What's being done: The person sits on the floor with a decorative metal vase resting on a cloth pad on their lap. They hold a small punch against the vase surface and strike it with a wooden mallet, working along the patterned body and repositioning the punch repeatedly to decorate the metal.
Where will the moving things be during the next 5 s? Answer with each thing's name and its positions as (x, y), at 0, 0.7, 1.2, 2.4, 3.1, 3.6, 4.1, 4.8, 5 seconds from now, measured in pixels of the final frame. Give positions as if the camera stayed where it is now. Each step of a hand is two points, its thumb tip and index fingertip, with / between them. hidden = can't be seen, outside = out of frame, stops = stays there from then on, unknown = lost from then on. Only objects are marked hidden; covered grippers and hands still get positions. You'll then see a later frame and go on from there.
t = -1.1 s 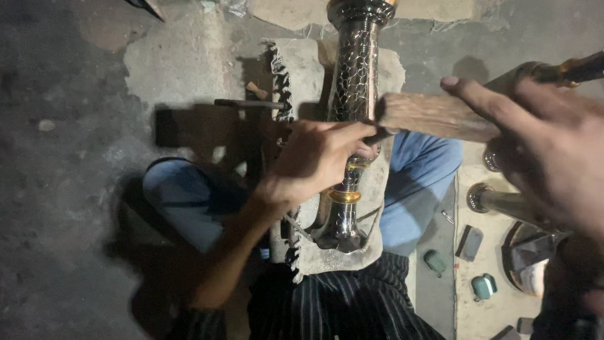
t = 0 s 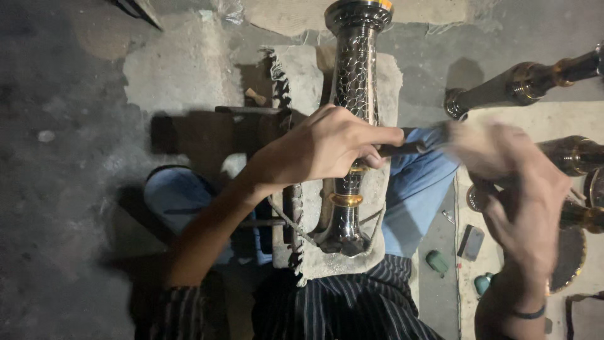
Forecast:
wooden mallet stick: (481, 146) (452, 171) (533, 137) (411, 84) (451, 161) (418, 218) hidden hidden hidden
small metal punch: (400, 149) (382, 126) (399, 145) (338, 137) (375, 156) (294, 130) (287, 147) (282, 152) (287, 154)
left hand: (371, 148)/(398, 144) (370, 141)/(387, 108) (376, 152)/(402, 134) (344, 146)/(344, 143) (358, 158)/(377, 155) (314, 143)/(306, 132) (314, 163)/(299, 145) (309, 168)/(294, 151) (314, 168)/(301, 153)
right hand: (492, 187)/(505, 149) (418, 164)/(428, 161) (485, 141)/(527, 114) (455, 92)/(408, 45) (457, 174)/(482, 120) (410, 231)/(427, 211) outside outside outside

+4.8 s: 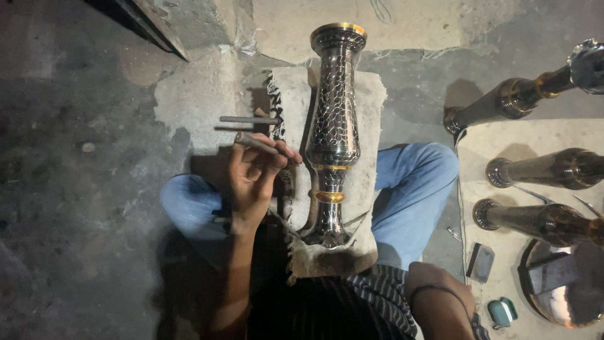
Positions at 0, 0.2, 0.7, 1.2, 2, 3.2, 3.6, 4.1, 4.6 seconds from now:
wooden mallet stick: hidden hidden hidden hidden hidden hidden hidden (408, 174) (443, 134)
small metal punch: (261, 145) (264, 147) (263, 147) (266, 130) (249, 135) (317, 127) (329, 130) (327, 125) (338, 135)
left hand: (284, 159)/(272, 145) (287, 159)/(277, 146) (285, 159)/(272, 147) (287, 140)/(276, 129) (271, 145)/(259, 137) (322, 138)/(324, 131) (325, 144)/(336, 122) (323, 139)/(333, 121) (333, 152)/(343, 128)
right hand: (558, 323)/(547, 257) (544, 316)/(530, 252) (490, 223)/(474, 200) (410, 238)/(408, 221) (579, 272)/outside (348, 206)/(349, 183) (332, 210)/(338, 178) (394, 178)/(409, 161) (434, 156)/(463, 123)

